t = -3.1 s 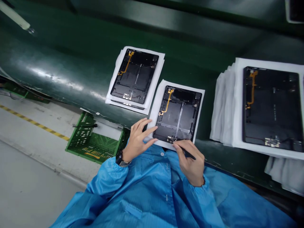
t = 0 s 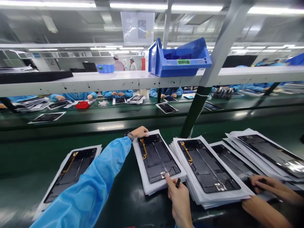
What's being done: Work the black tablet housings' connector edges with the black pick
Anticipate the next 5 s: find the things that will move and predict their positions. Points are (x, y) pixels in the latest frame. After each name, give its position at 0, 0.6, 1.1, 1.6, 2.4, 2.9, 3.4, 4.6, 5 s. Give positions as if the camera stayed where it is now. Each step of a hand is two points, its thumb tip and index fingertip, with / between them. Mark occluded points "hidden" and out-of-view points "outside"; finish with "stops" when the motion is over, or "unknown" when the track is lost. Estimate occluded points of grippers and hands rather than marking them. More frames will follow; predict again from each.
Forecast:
black tablet housing on white foam sheet: (71, 172) (71, 172) (71, 172) (72, 176) (75, 171) (79, 163) (95, 177) (124, 194) (121, 197)
black pick: (178, 183) (178, 186) (178, 188) (114, 211) (97, 172) (95, 173) (124, 193) outside outside
left hand: (151, 135)/(150, 133) (149, 135)/(149, 133) (149, 136)/(148, 134) (95, 146)/(95, 142) unknown
right hand: (165, 174)/(172, 187) (164, 178)/(172, 190) (165, 177)/(173, 189) (102, 208)/(105, 214) (88, 179)/(96, 169) (85, 183)/(91, 180) (116, 195)/(119, 193) outside (147, 227)/(151, 227)

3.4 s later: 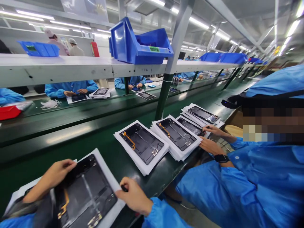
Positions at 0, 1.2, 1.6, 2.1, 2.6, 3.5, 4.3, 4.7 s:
black tablet housing on white foam sheet: (85, 193) (122, 190) (120, 195) (119, 191) stops
black pick: (124, 188) (160, 203) (160, 196) (156, 195) (150, 199) (150, 198) (149, 202) (150, 197)
left hand: (81, 160)/(76, 168) (107, 162)/(105, 160) (102, 167)/(101, 168) (133, 219)/(131, 206) (130, 217)/(126, 204) stops
right hand: (117, 195)/(120, 191) (150, 205)/(155, 213) (154, 200)/(155, 198) (147, 195)/(148, 201) (142, 203)/(142, 206) (142, 202)/(141, 204) (141, 207)/(139, 210) (143, 201)/(140, 205)

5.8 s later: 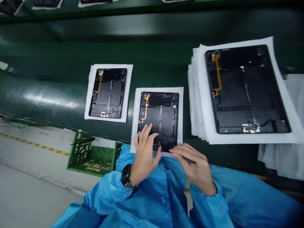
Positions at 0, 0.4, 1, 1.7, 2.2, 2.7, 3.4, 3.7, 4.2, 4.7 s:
black pick: (187, 159) (189, 155) (187, 156) (190, 155) (188, 155) (188, 155) (189, 155) (187, 153) (189, 152) (191, 151)
right hand: (174, 154)/(169, 153) (177, 150)/(173, 150) (175, 152)/(171, 151) (176, 152)/(171, 151) (175, 154)/(169, 151) (175, 154)/(169, 151) (175, 153)/(169, 151) (174, 153)/(169, 150) (178, 152)/(171, 149) (180, 150)/(174, 147)

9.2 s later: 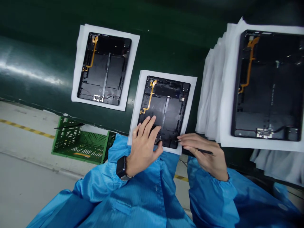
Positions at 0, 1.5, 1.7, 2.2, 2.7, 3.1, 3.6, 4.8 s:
black pick: (199, 150) (200, 150) (201, 149) (203, 158) (177, 156) (162, 148) (145, 140) (142, 136)
left hand: (159, 140)/(161, 128) (159, 140)/(161, 128) (159, 141)/(161, 129) (135, 129)/(138, 119) (136, 133)/(139, 132) (136, 134)/(137, 136) (133, 135)/(135, 137) (130, 135)/(133, 134)
right hand: (183, 147)/(179, 145) (188, 144)/(184, 143) (189, 144)/(185, 143) (189, 152)/(189, 147) (165, 149)/(162, 149) (154, 142)/(151, 141) (146, 140)/(141, 137) (139, 137)/(137, 137)

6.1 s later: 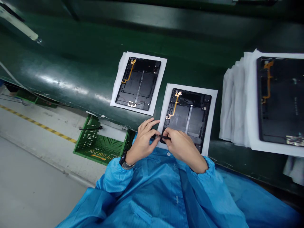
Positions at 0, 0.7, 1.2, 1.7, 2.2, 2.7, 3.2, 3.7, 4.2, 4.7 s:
black pick: (165, 137) (180, 138) (173, 142) (172, 141) (174, 140) (172, 140) (170, 140) (184, 145) (188, 143) (186, 142)
left hand: (158, 137)/(161, 137) (160, 138)/(162, 128) (162, 143)/(164, 128) stops
right hand: (166, 138)/(163, 138) (172, 136)/(171, 139) (166, 139)/(167, 140) (165, 140)/(167, 141) (164, 138)/(167, 141) (165, 139)/(167, 140) (162, 140)/(166, 141) (193, 133)/(182, 141) (177, 139)/(175, 140) (176, 139)/(175, 140)

